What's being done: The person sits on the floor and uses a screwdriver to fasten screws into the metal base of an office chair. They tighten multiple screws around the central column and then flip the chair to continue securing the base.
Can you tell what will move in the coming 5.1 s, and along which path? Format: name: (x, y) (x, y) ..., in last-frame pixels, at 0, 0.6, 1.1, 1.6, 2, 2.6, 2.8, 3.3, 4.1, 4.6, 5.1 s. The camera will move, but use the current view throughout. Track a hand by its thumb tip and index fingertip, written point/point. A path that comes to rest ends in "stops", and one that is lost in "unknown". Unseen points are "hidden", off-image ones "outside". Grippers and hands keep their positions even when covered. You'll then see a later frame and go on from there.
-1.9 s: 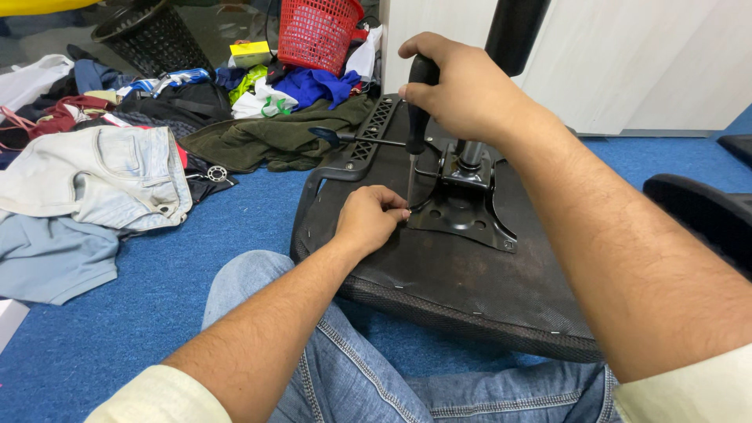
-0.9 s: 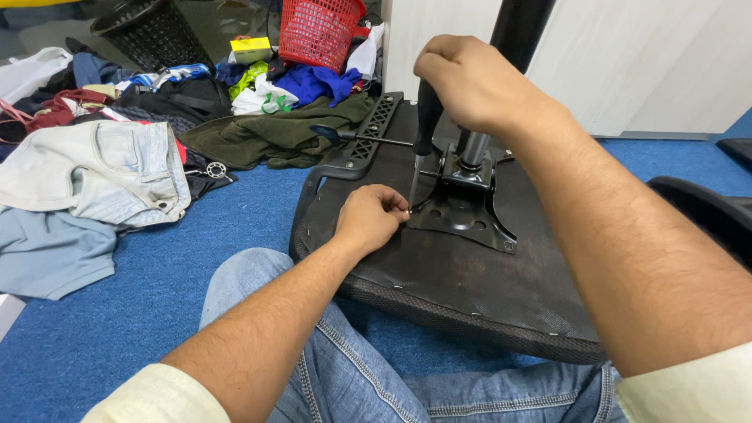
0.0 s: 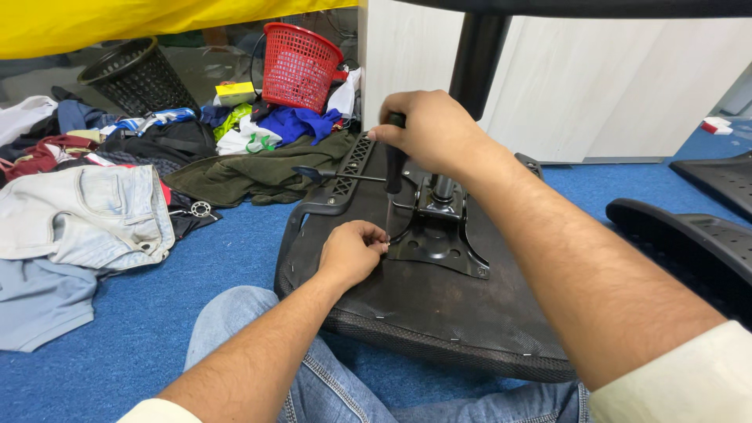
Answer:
right hand: (374, 136)/(392, 123) (382, 129)/(398, 128) (385, 128)/(409, 130) (383, 128)/(404, 128) (386, 145)/(399, 130) (374, 140)/(404, 129) (392, 128)/(395, 121) (400, 127)/(421, 124) (391, 126)/(383, 101) (395, 119)/(398, 119) (382, 125)/(402, 121)

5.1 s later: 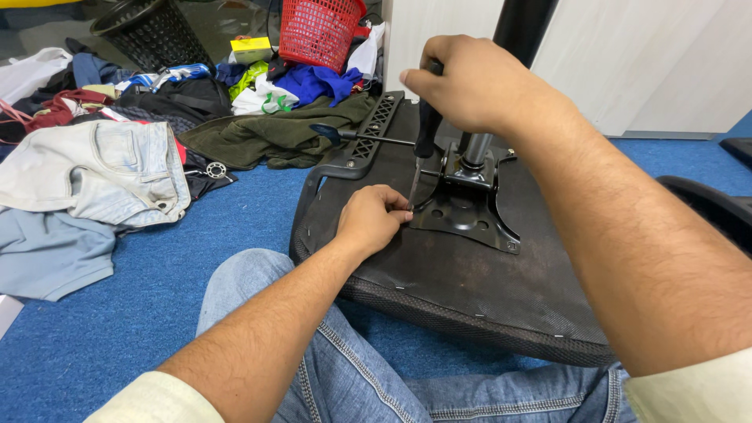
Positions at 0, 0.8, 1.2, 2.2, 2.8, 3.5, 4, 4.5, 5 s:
right hand: (414, 78)/(435, 76) (441, 90)/(440, 85) (422, 88)/(448, 89) (431, 97)/(445, 74) (421, 90)/(443, 79) (421, 86)/(453, 85) (430, 93)/(430, 59) (433, 86)/(429, 68) (430, 92)/(426, 84)

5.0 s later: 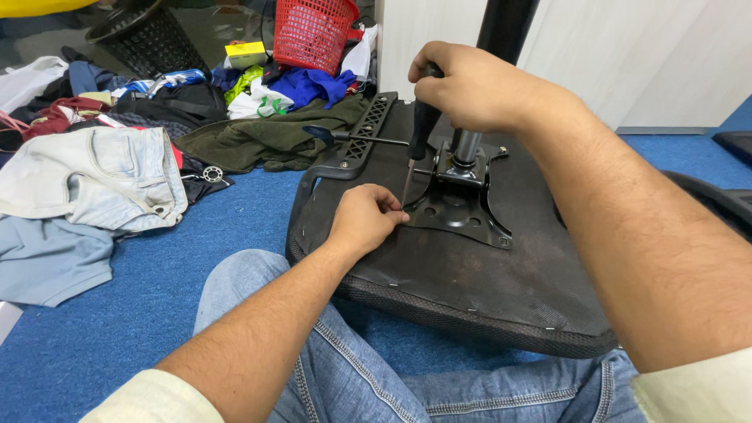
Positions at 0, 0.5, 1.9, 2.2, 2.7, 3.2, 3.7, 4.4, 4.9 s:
right hand: (422, 90)/(418, 82) (433, 85)/(431, 82) (422, 90)/(416, 83) (403, 91)/(424, 87) (411, 83)/(421, 86) (419, 82)/(414, 77) (426, 96)/(419, 76) (403, 88)/(421, 80) (411, 96)/(426, 85)

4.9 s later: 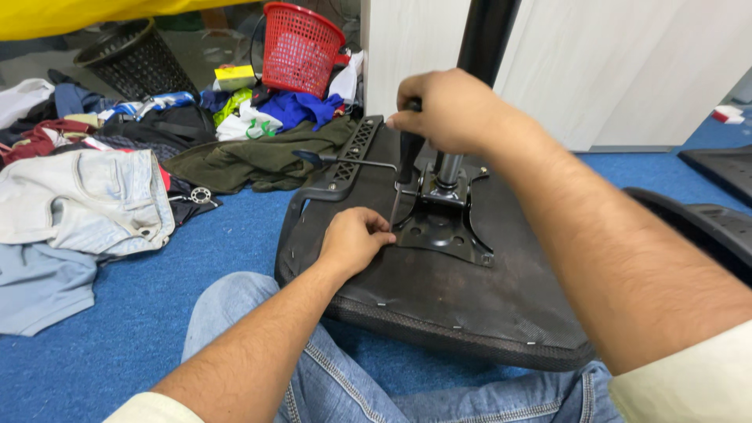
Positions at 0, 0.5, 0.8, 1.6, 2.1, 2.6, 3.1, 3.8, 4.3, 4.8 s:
right hand: (395, 124)/(409, 114) (402, 121)/(423, 118) (412, 129)/(414, 113) (395, 129)/(419, 124) (410, 135)/(425, 127) (400, 132)/(425, 120) (399, 131)/(415, 118) (386, 125)/(417, 115) (402, 127)/(402, 101) (409, 124)/(404, 97)

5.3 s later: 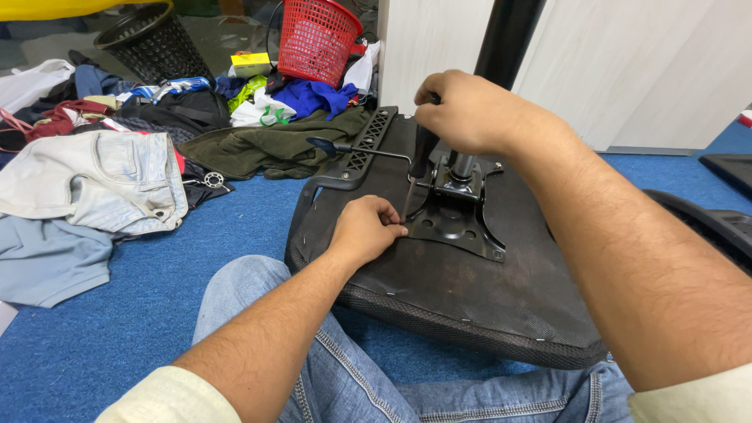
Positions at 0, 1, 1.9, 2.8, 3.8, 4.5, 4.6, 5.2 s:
right hand: (425, 114)/(425, 100) (420, 117)/(442, 110) (434, 134)/(443, 118) (435, 123)/(436, 101) (429, 114)/(436, 105) (428, 123)/(422, 110) (436, 126)/(421, 105) (437, 119)/(438, 84)

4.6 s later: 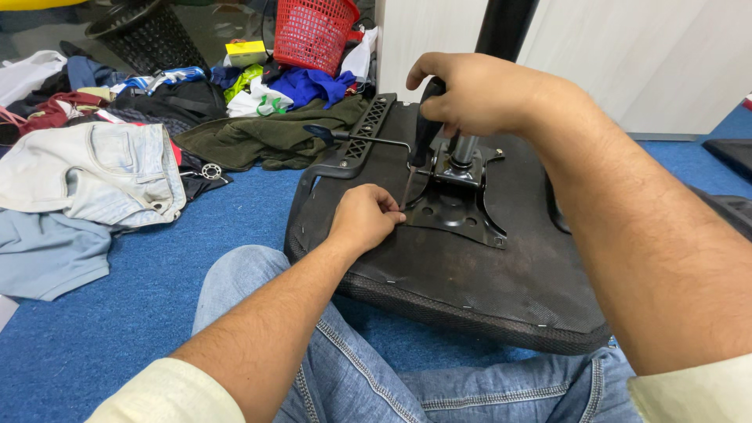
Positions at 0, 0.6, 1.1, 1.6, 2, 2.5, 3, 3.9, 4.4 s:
right hand: (435, 111)/(419, 90) (435, 104)/(436, 67) (417, 92)/(433, 89) (418, 99)/(434, 94) (413, 105)/(413, 90) (415, 100)/(426, 85) (431, 101)/(446, 95) (422, 112)/(431, 96) (427, 110)/(427, 104)

